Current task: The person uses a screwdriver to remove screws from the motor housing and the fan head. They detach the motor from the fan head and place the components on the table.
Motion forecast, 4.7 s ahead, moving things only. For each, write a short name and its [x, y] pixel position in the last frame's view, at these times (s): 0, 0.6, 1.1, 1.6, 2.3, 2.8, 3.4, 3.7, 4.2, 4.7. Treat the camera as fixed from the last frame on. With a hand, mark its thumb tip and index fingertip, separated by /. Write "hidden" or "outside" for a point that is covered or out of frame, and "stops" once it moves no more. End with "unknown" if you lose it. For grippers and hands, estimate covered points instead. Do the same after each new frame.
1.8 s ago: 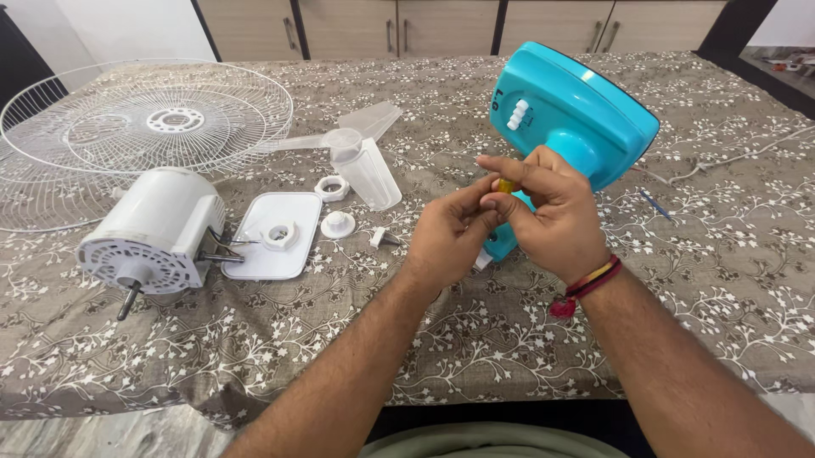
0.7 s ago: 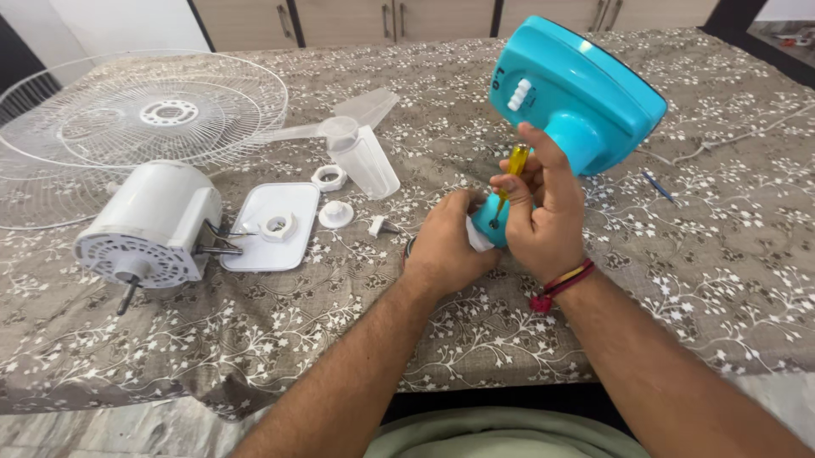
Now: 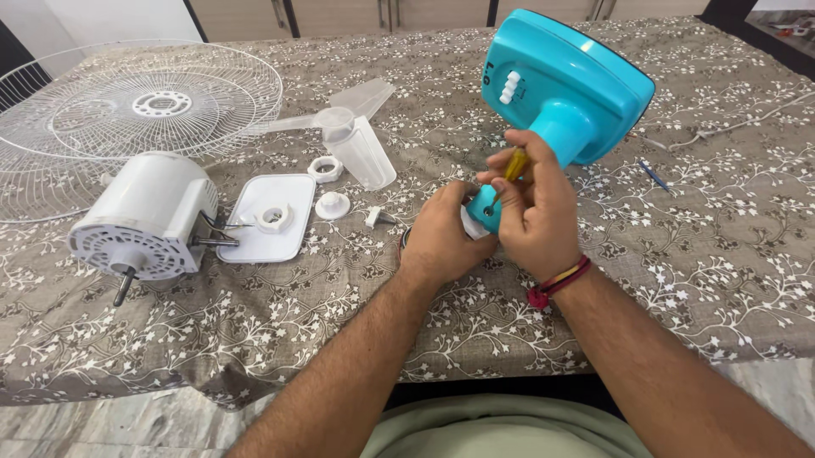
right hand: [499, 181]/[512, 137] [495, 175]/[513, 136] [498, 171]/[525, 131] [494, 179]/[512, 142] [488, 181]/[514, 128] [493, 180]/[506, 129] [495, 176]/[512, 126] [483, 181]/[508, 131] [484, 180]/[508, 133] [495, 177]/[525, 124]

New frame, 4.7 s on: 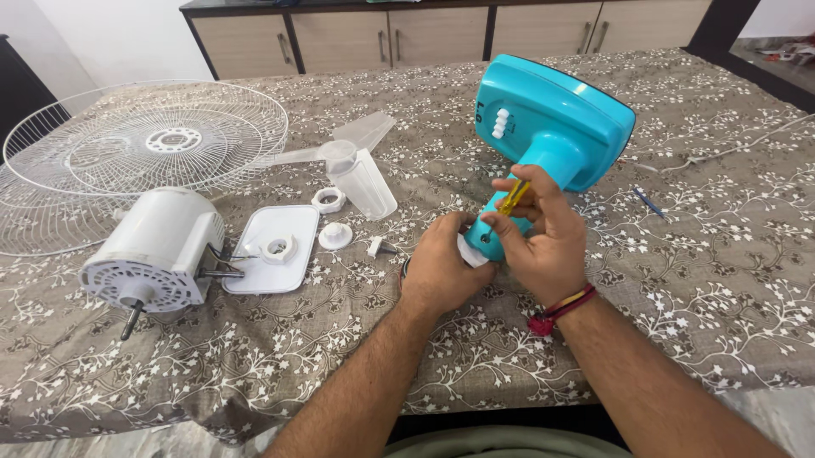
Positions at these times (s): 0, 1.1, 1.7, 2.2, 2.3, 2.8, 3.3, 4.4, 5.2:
yellow screwdriver: [511, 201] [518, 206] [501, 212] [498, 207] [496, 205] [502, 213] [517, 206] [523, 216] [512, 213]
right hand: [490, 215]/[516, 167] [495, 210]/[517, 163] [497, 200]/[499, 178] [491, 184]/[490, 175] [484, 182]/[488, 173] [497, 185]/[494, 188] [497, 211]/[504, 208] [515, 201]/[522, 208] [504, 196]/[511, 204]

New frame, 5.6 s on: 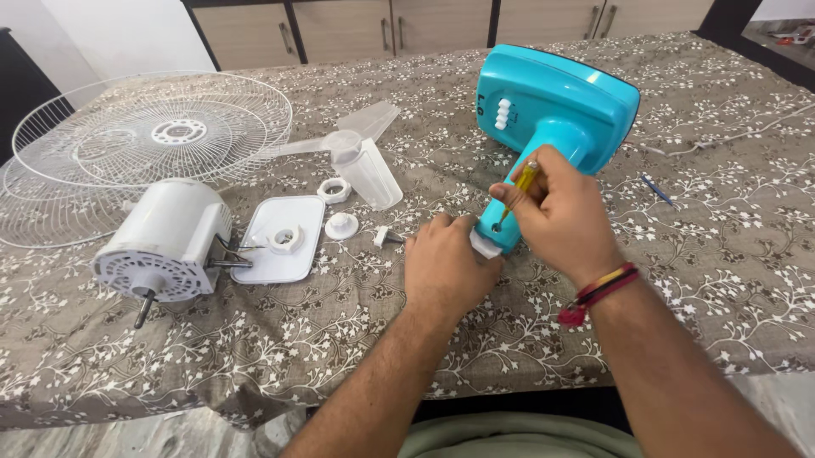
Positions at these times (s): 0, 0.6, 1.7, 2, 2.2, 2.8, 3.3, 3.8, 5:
yellow screwdriver: [520, 188] [515, 200] [525, 198] [507, 201] [511, 202] [524, 196] [531, 194] [533, 192] [527, 197]
right hand: [493, 186]/[522, 190] [509, 189]/[515, 160] [508, 193]/[527, 164] [496, 205]/[503, 175] [490, 199]/[502, 177] [496, 191]/[520, 166] [524, 190]/[538, 150] [522, 191]/[538, 153] [503, 196]/[529, 164]

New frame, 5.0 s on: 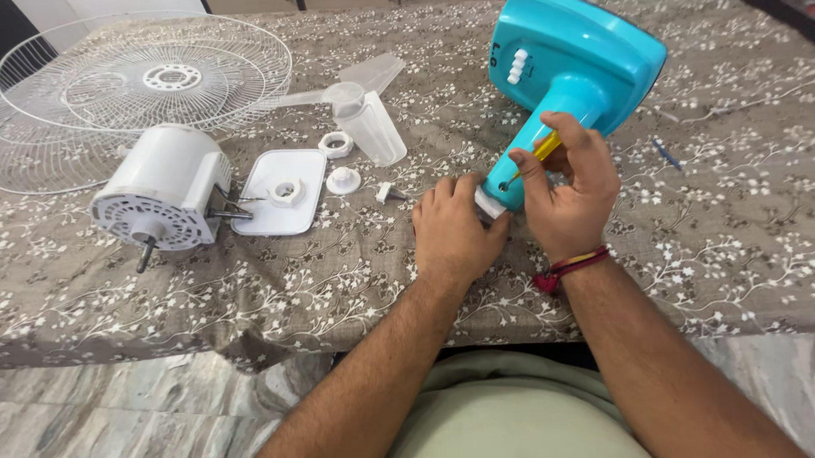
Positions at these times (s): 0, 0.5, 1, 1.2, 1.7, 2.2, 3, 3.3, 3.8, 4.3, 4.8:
right hand: [516, 150]/[545, 115] [523, 153]/[540, 117] [516, 152]/[536, 120] [524, 153]/[539, 117] [511, 159]/[545, 120] [524, 157]/[547, 117] [517, 162]/[553, 119] [533, 160]/[581, 110] [521, 153]/[571, 102] [520, 155]/[552, 113] [519, 147]/[532, 114]

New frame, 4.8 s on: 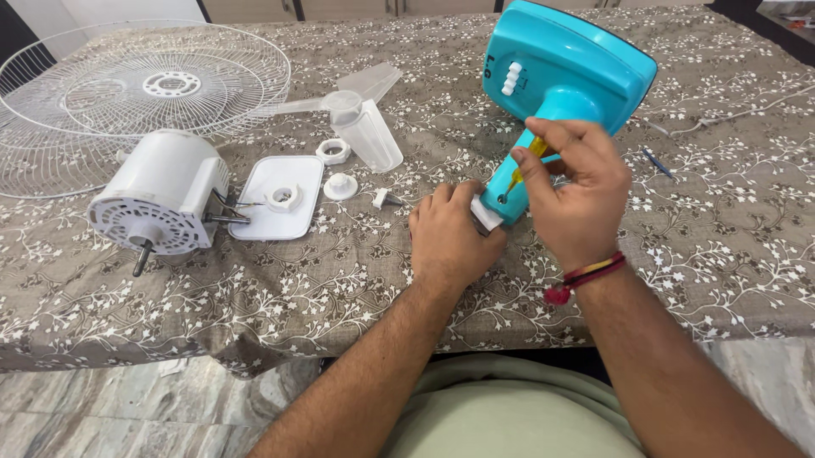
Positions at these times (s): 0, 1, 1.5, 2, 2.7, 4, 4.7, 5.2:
teal fan stand with base: [564, 100] [567, 94] [566, 97] [565, 97] [567, 96] [560, 96] [551, 91] [554, 91]
yellow screwdriver: [528, 158] [542, 142] [540, 142] [550, 148] [550, 144] [604, 170] [572, 158] [572, 158]
left hand: [496, 233]/[479, 186] [498, 233]/[480, 184] [500, 231]/[480, 183] [500, 231]/[480, 184] [502, 231]/[480, 184] [488, 218]/[465, 182] [487, 206]/[471, 167] [483, 206]/[477, 171]
right hand: [517, 151]/[529, 119] [524, 147]/[533, 124] [513, 149]/[527, 126] [516, 164]/[552, 120] [515, 165]/[544, 120] [613, 131]/[619, 120] [515, 159]/[518, 166] [504, 167]/[503, 167]

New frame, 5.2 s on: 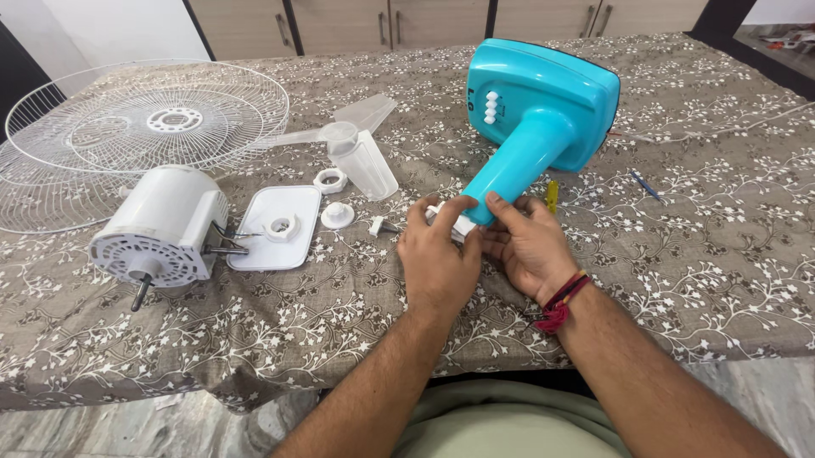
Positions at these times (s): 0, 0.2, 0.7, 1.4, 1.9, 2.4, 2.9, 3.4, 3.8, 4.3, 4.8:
teal fan stand with base: [539, 126] [543, 127] [543, 128] [532, 113] [498, 85] [539, 98] [536, 99] [528, 98] [561, 119] [576, 119] [601, 131]
yellow screwdriver: [551, 201] [551, 201] [551, 201] [551, 201] [551, 201] [551, 201] [551, 201] [551, 201] [551, 201] [532, 218] [543, 165]
left hand: [475, 235]/[469, 202] [477, 235]/[471, 201] [486, 238]/[460, 192] [478, 215]/[462, 182] [468, 182]/[444, 179] [462, 186]/[463, 194] [455, 192]/[460, 205] [466, 204]/[448, 197] [462, 211]/[442, 189] [465, 211]/[451, 178] [474, 231]/[456, 203]
right hand: [495, 197]/[495, 196] [497, 200]/[488, 197] [499, 202]/[479, 201] [522, 187]/[489, 193] [525, 189]/[493, 181] [490, 207]/[489, 175] [487, 209]/[488, 179] [505, 201]/[510, 183] [521, 234]/[521, 220] [548, 237]/[541, 205] [541, 202]/[525, 163]

